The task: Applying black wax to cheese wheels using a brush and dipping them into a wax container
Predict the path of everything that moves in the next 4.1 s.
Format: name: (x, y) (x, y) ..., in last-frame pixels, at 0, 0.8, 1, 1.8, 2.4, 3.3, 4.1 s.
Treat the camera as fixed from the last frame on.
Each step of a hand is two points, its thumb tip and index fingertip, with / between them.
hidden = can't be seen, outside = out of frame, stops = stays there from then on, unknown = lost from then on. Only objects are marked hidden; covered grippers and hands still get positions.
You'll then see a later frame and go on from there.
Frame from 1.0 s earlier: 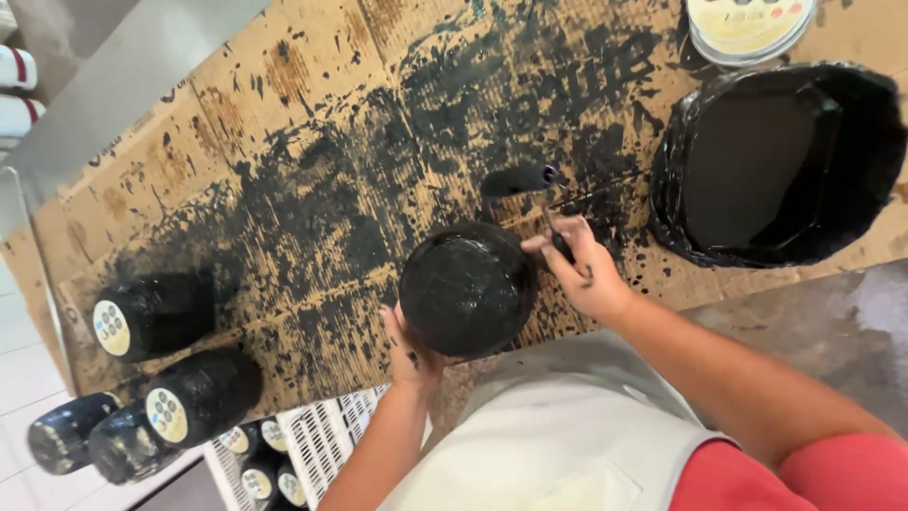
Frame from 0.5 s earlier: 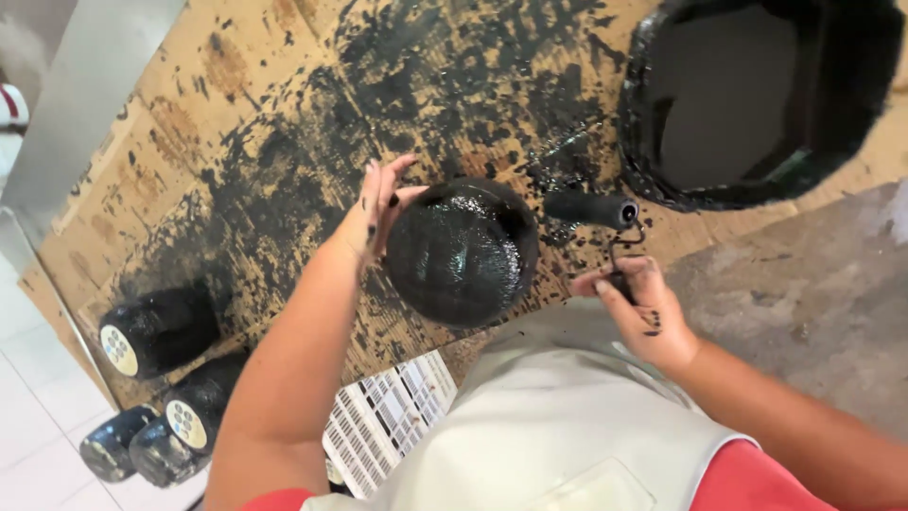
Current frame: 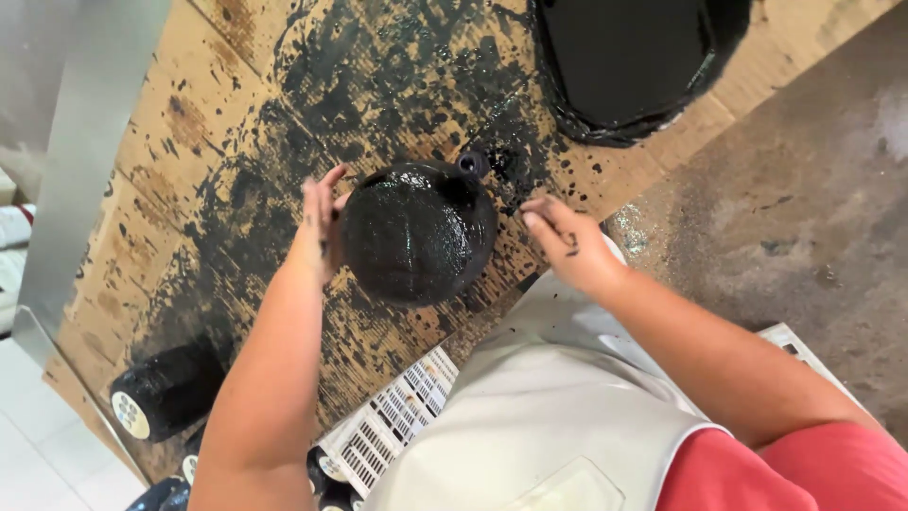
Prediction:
small black wax roller: (485, 182) (486, 276) (475, 210) (391, 320) (352, 305) (396, 284) (699, 79)
left hand: (300, 180)/(337, 165) (292, 382)/(334, 345) (299, 385)/(341, 349) (287, 405)/(327, 358) (302, 396)/(339, 364) (324, 354)/(358, 320) (331, 276)/(366, 245)
right hand: (530, 221)/(525, 208) (536, 309)/(534, 305) (522, 246)/(524, 240) (452, 347)/(446, 343) (417, 339)/(417, 328) (461, 317)/(456, 305) (717, 127)/(707, 119)

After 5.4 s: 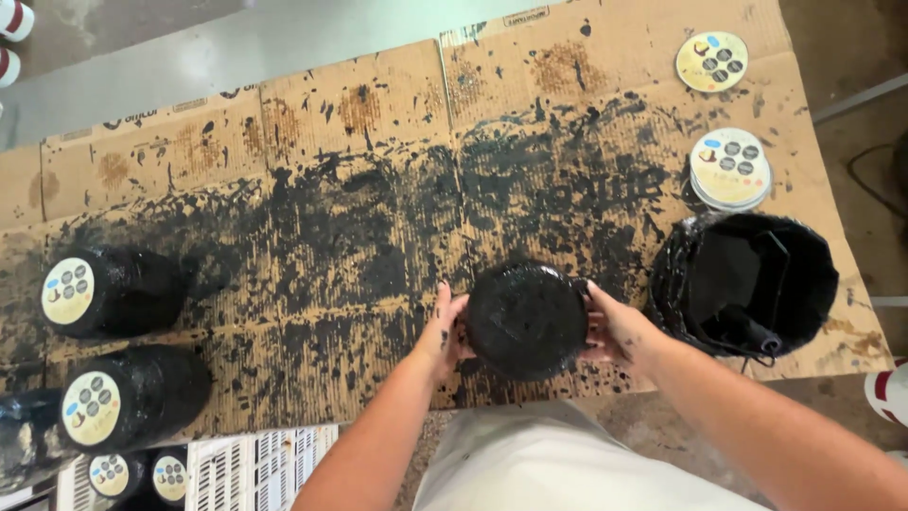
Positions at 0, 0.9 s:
black waxed cheese wheel without label: (526, 321) (565, 169)
left hand: (442, 281)/(484, 291) (490, 125)/(520, 149)
right hand: (590, 283)/(577, 302) (642, 134)/(614, 162)

